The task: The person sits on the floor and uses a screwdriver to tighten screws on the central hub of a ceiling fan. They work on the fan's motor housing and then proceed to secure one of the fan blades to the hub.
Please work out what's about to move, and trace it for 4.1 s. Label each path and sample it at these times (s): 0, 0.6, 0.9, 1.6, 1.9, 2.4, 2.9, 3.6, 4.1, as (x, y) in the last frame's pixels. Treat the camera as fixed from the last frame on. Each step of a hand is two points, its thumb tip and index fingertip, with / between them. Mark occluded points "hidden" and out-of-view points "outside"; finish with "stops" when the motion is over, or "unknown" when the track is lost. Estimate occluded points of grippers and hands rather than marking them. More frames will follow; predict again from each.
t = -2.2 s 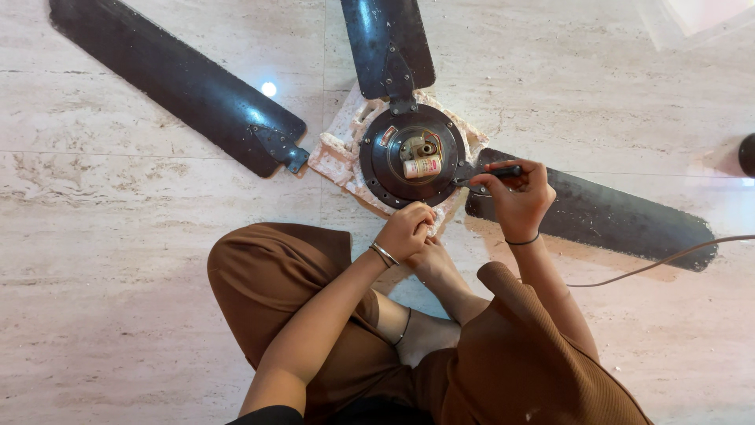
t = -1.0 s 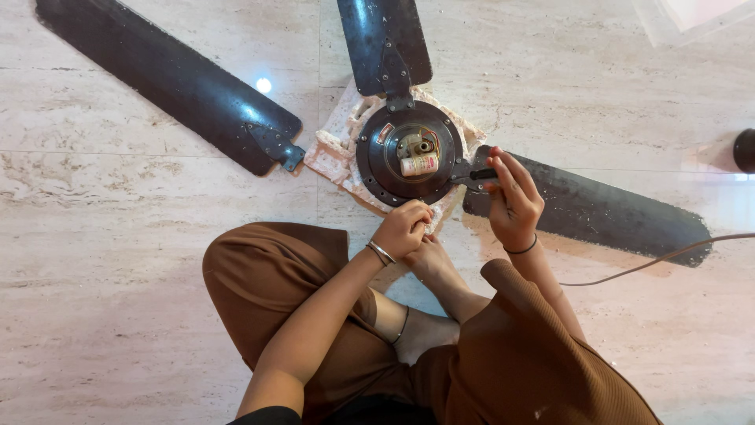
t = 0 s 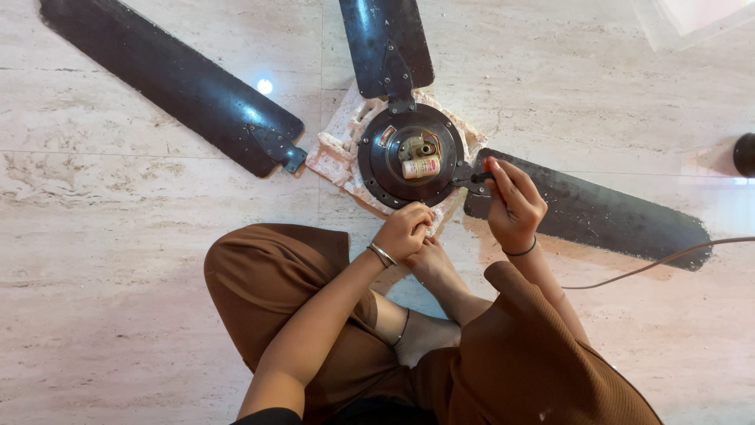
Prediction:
black-handled screwdriver: (479, 178) (482, 171) (483, 175) (479, 173) (479, 176) (477, 178) (478, 178) (465, 177) (458, 176)
right hand: (486, 174)/(492, 161) (493, 173)/(498, 153) (485, 171)/(498, 155) (493, 178)/(494, 157) (485, 174)/(494, 158) (487, 175)/(492, 161) (497, 182)/(486, 163) (491, 186)/(501, 189) (463, 184)/(485, 193)

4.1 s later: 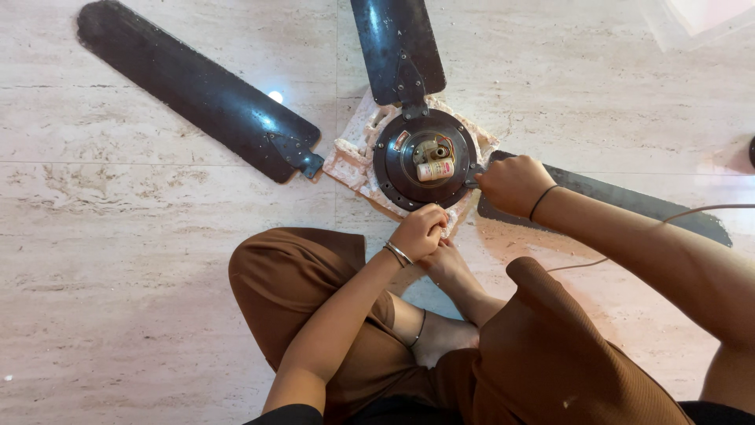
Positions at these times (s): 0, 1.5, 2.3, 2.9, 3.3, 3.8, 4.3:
black-handled screwdriver: (475, 176) (501, 180) (493, 183) (494, 179) (494, 179) hidden hidden
left hand: (438, 226)/(441, 225) (437, 222)/(451, 207) stops
right hand: (481, 183)/(503, 192) (507, 172)/(517, 186) (495, 174)/(514, 188) (497, 168)/(515, 184) (496, 170)/(515, 186) (497, 202)/(506, 196) (495, 183)/(501, 185)

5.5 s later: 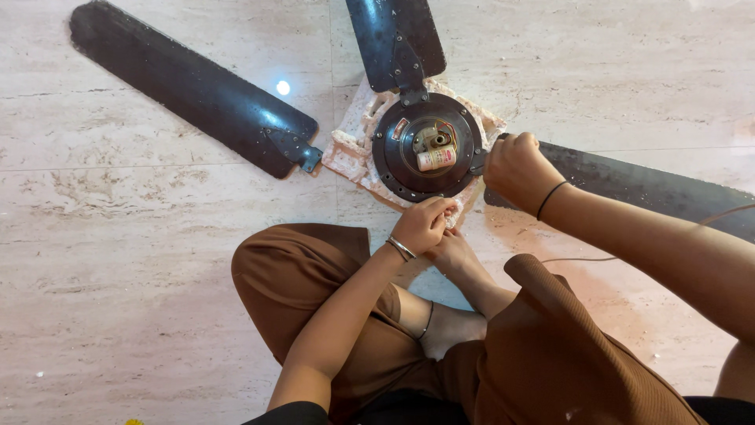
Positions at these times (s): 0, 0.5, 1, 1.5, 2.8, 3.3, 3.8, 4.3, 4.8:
black-handled screwdriver: hidden hidden hidden (511, 194) (515, 74) (470, 126) (450, 113) (451, 121) (458, 157)
black ceiling fan with two blades attached: (427, 146) (427, 146) (427, 146) (427, 146) (434, 31) (436, 44) (430, 69) stops
white foam packing block: (356, 148) (356, 147) (354, 147) (357, 142) (360, 49) (359, 56) (352, 71) stops
left hand: (441, 215)/(454, 203) (441, 213)/(453, 202) (442, 212)/(452, 202) (361, 173)/(336, 155) (367, 108)/(336, 71) (358, 93)/(331, 67) (316, 117)/(287, 113) (307, 123)/(291, 123) (331, 141)/(304, 134)
right hand: (508, 169)/(516, 167) (496, 190)/(507, 184) (508, 175)/(517, 178) (495, 197)/(502, 214) (499, 77)/(500, 88) (464, 127)/(470, 102) (454, 121)/(450, 105) (454, 125)/(450, 110) (466, 162)/(460, 150)

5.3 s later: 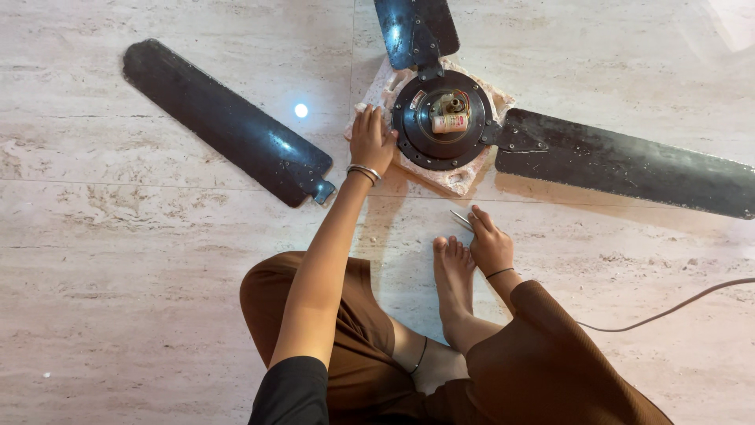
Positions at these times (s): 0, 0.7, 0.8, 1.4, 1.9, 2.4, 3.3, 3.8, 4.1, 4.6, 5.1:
black-handled screwdriver: (467, 223) (472, 212) (473, 199) (476, 213) (476, 211) (477, 213) (490, 220) (463, 187) (511, 198) (669, 232) (528, 214)
left hand: (395, 138)/(377, 108) (371, 219)/(356, 201) (369, 204)/(368, 195) (367, 217)/(367, 214) (412, 156)/(409, 156) (432, 173)/(448, 158) (253, 271)/(248, 258) outside outside outside outside
right hand: (479, 229)/(470, 217) (484, 225)/(477, 210) (483, 229)/(476, 215) (488, 220)/(482, 207) (488, 217)/(481, 205) (487, 218)/(482, 208) (483, 214)/(481, 212) (471, 193)/(468, 191) (465, 188)/(460, 182) (632, 232)/(619, 222) outside

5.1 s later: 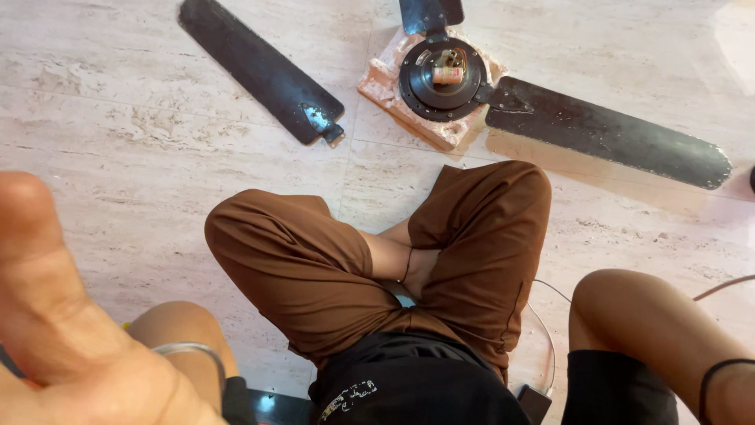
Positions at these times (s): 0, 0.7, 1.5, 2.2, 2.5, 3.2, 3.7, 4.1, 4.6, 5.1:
black-handled screwdriver: (486, 124) (412, 142) (415, 140) (419, 145) (420, 138) (417, 140) stops
black ceiling fan with two blades attached: (442, 78) (442, 78) (442, 78) (427, 90) (415, 94) (407, 97) stops
white foam packing block: (382, 83) (376, 107) (372, 110) (368, 113) (365, 128) (379, 178) (375, 178) (369, 174) stops
left hand: (117, 277)/outside (357, 156)/(346, 143) (356, 128)/(355, 97) (360, 132)/(363, 110) (354, 139)/(357, 130) (353, 81)/(356, 69) (358, 89)/(360, 89) (360, 91)/(362, 88) stops
right hand: outside/(732, 298) (417, 150)/(423, 146) (421, 147)/(431, 135) (430, 146)/(435, 140) (424, 145)/(434, 140) (417, 151)/(428, 145) (421, 145)/(426, 144) stops

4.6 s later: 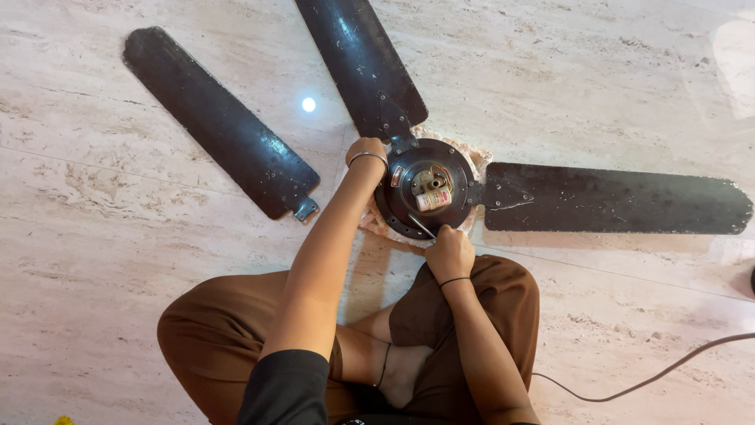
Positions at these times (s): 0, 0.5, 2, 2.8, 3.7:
white foam packing block: (370, 217) (370, 213) (362, 210) (356, 195) (358, 187)
left hand: (375, 157)/(375, 154) (373, 159)/(372, 151) (363, 157)/(366, 161) (348, 281)/(350, 281) (355, 219)/(354, 209)

